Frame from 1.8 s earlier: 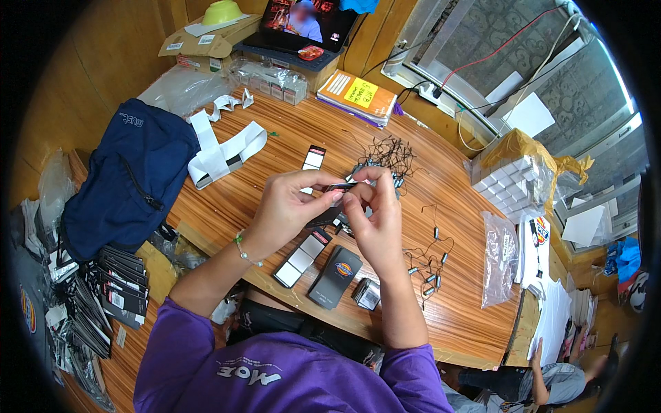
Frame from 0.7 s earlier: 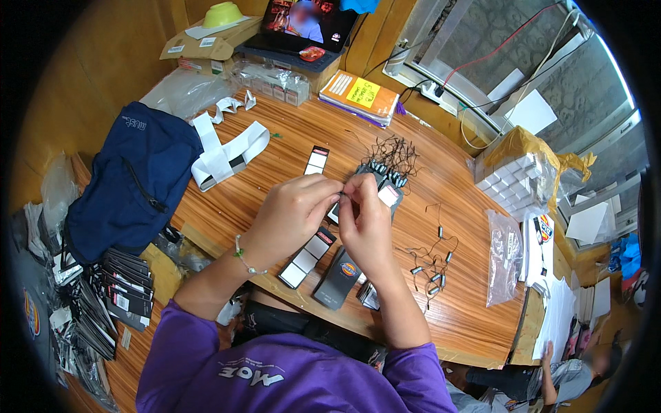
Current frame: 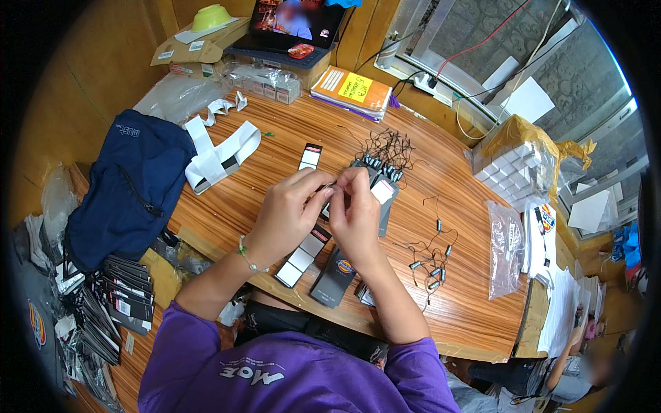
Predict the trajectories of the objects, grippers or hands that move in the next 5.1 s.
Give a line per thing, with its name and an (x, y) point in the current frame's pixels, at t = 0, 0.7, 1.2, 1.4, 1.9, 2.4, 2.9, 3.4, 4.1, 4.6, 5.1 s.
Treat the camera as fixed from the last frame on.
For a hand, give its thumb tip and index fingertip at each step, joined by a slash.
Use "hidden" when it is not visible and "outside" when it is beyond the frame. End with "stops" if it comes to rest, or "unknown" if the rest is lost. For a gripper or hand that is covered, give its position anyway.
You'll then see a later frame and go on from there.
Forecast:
black hang tag with barcode label: hidden (316, 205) (342, 202) (350, 213) (402, 197) (385, 218) (376, 220) (360, 244) (336, 226) (342, 228) (338, 223)
black string with seal: hidden (341, 184) (354, 198) (373, 196) (412, 185) (395, 185) (382, 180) (349, 182) (343, 186) (344, 186) (338, 186)
long white label tag: (303, 257) (303, 257) (303, 257) (303, 257) (303, 257) (303, 255) (302, 241) (320, 202) (325, 210) (336, 203) (333, 192)
left hand: (327, 190)/(329, 181) (327, 188)/(331, 173) (331, 204)/(340, 198) (338, 224)/(348, 208) (304, 249)/(319, 221) (307, 248)/(324, 222) (317, 220)/(323, 207) (314, 183)/(312, 172) (325, 202)/(325, 189) (327, 201)/(335, 190) (326, 197)/(328, 185)
right hand: (335, 185)/(344, 180) (338, 186)/(346, 175) (354, 180)/(347, 182) (424, 158)/(414, 157) (433, 166)/(421, 164) (402, 172)/(392, 167) (393, 177)/(388, 164) (348, 191)/(353, 170) (342, 196)/(348, 177) (341, 194)/(350, 174) (339, 196)/(338, 176)

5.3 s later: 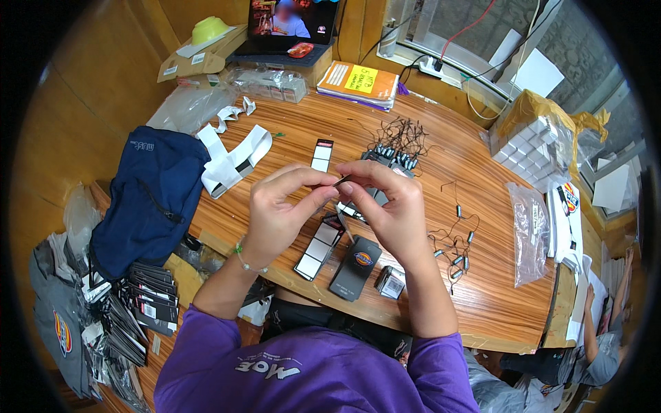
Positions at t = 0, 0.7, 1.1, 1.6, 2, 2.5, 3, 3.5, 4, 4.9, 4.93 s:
black hang tag with barcode label: (344, 224) (344, 221) (342, 226) (334, 231) (340, 222) (347, 233) (318, 211) (336, 212) (343, 214) (346, 206) (346, 204)
black string with seal: (343, 181) (345, 190) (346, 196) (352, 185) (357, 179) (374, 168) (367, 166) (379, 172) (392, 171) (346, 198) (347, 196)
long white label tag: (335, 183) (338, 184) (339, 187) (333, 198) (328, 206) (323, 215) (339, 233) (314, 243) (328, 250) hidden hidden
left hand: (331, 190)/(331, 178) (330, 190)/(331, 180) (328, 195)/(333, 185) (326, 208)/(337, 194) (333, 205)/(340, 193) (333, 191)/(336, 185) (324, 177)/(349, 184) (350, 203)/(343, 190) (348, 199)/(341, 184) (341, 204)/(339, 189) (340, 205)/(340, 189)
right hand: (346, 189)/(342, 168) (340, 186)/(337, 175) (351, 176)/(338, 180) (345, 186)/(341, 192) (369, 157)/(369, 161) (424, 141)/(417, 139) (393, 158)/(386, 155) (421, 158)/(412, 151) (403, 171)/(405, 147) (363, 204)/(362, 177) (362, 204)/(361, 177)

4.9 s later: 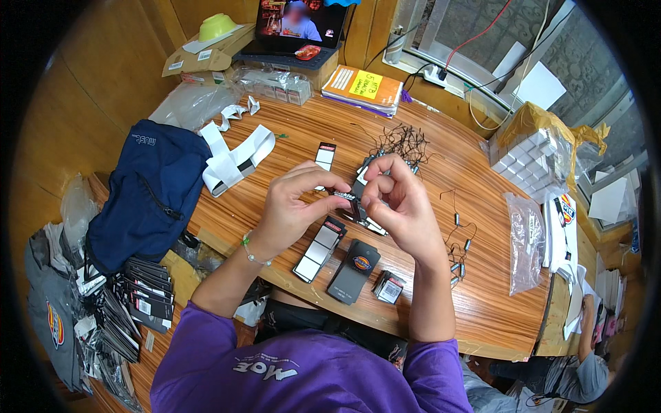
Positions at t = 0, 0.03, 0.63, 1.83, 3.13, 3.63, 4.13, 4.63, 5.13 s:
black hang tag with barcode label: (349, 205) (349, 204) (339, 209) (347, 211) (389, 196) stops
black string with seal: (351, 197) (351, 196) (342, 191) (388, 167) (410, 157) stops
black hang tag with logo: (352, 272) (352, 272) (352, 272) (352, 272) (352, 272) (352, 272) (354, 268) (369, 263) (329, 164)
small barcode tag: (388, 288) (388, 288) (388, 288) (388, 288) (388, 288) (388, 288) (399, 278) (378, 257) (329, 159)
left hand: (344, 204)/(343, 188) (344, 204)/(344, 189) (338, 199)/(337, 182) (352, 195)/(361, 178) (339, 237)/(346, 213) (353, 276)/(365, 241) (363, 268)/(370, 240) (378, 258)/(389, 246) (325, 154)/(337, 141)
right hand: (366, 204)/(366, 178) (365, 204)/(365, 178) (349, 191)/(353, 171) (421, 141)/(408, 145) (424, 127)/(427, 121) (393, 282)/(402, 265) (400, 275)/(404, 266) (387, 264)/(409, 241) (466, 217)/(469, 220)

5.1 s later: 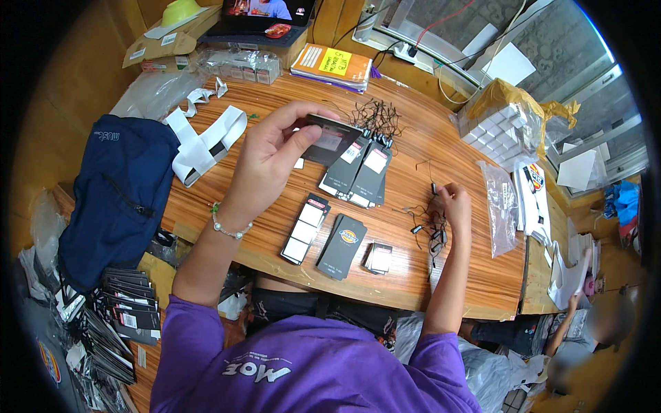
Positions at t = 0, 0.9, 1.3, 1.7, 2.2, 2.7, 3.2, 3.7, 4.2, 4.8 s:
black hang tag with logo: (328, 140) (359, 197) (357, 189) (344, 158) (340, 150) (348, 148) (351, 152) (349, 153) (332, 158) (338, 156)
small barcode tag: (327, 135) (342, 172) (348, 187) (344, 152) (344, 145) hidden hidden hidden (340, 147) hidden
black string with seal: (434, 189) (380, 179) (406, 172) (411, 153) (371, 151) (356, 158) (356, 153) (356, 159) (355, 165) (345, 157)
left hand: (319, 131)/(331, 117) (352, 197)/(362, 189) (355, 186)/(361, 174) (339, 148)/(345, 137) (338, 143)/(341, 129) (342, 157)/(345, 145) (337, 160)/(341, 150) (337, 165)/(340, 153) (337, 155)/(341, 138) (335, 155)/(339, 139)
right hand: (442, 189)/(445, 192) (382, 179)/(382, 172) (471, 192)/(464, 172) (443, 154)/(442, 144) (362, 155)/(373, 137) (359, 155)/(373, 141) (354, 158)/(363, 148) (349, 161)/(359, 127) (356, 149)/(365, 121) (348, 149)/(349, 138)

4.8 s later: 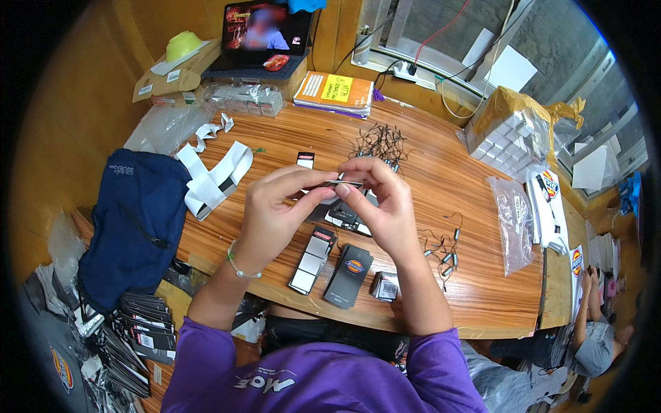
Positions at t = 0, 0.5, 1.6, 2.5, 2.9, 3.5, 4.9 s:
black hang tag with logo: (330, 194) (349, 216) (408, 248) (358, 207) (343, 218) (334, 220) (348, 218)
black string with seal: (342, 191) (375, 197) (441, 201) (389, 167) (375, 173) hidden (366, 184)
long white label tag: (305, 163) (305, 163) (298, 172) (353, 172) (354, 179) (341, 170) (340, 186)
left hand: (328, 193)/(330, 176) (337, 218)/(348, 212) (287, 182)/(288, 167) (346, 188)/(360, 151) (341, 200)/(363, 159) (336, 188)/(363, 175) (328, 190)/(336, 167)
right hand: (340, 186)/(342, 174) (426, 147)/(415, 156) (457, 164)/(450, 156) (389, 165)/(395, 157) (379, 171)/(384, 163) (370, 167)/(362, 165) (400, 153)/(391, 155)

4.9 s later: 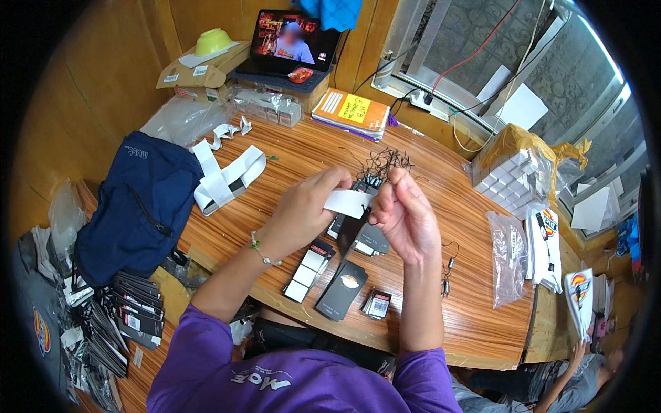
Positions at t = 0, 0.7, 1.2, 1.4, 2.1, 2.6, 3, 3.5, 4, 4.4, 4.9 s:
black hang tag with logo: (351, 233) (359, 249) (358, 241) (371, 244) (361, 238) (353, 231) (355, 238) (345, 226) (349, 245) (344, 258) (350, 251)
small barcode tag: hidden (364, 234) (364, 228) (371, 228) (366, 222) (359, 226) (360, 232) (356, 239) (351, 247) (348, 253) hidden
black string with seal: (372, 203) (388, 207) (389, 205) (386, 204) (368, 197) (360, 199) (359, 206) (354, 205) (359, 217) (357, 233) (360, 249)
long white label tag: (347, 202) (332, 250) (336, 228) (333, 248) hidden hidden hidden hidden hidden hidden hidden
left hand: (336, 205)/(346, 184) (366, 226)/(372, 201) (366, 225)/(367, 209) (365, 219)/(368, 205) (355, 206)/(359, 190) (353, 205)/(357, 189) (353, 210)/(359, 199) (350, 209)/(356, 198) (354, 216)/(360, 210) (353, 230)/(360, 226) (352, 252)/(361, 240)
right hand: (407, 179)/(399, 180) (433, 173)/(426, 174) (444, 173)/(439, 174) (446, 173)/(440, 173) (399, 190)/(401, 179) (374, 204)/(379, 193) (367, 210)/(375, 201) (362, 213)/(365, 207) (366, 222)/(377, 206) (363, 237)/(374, 222) (368, 254)/(377, 247)

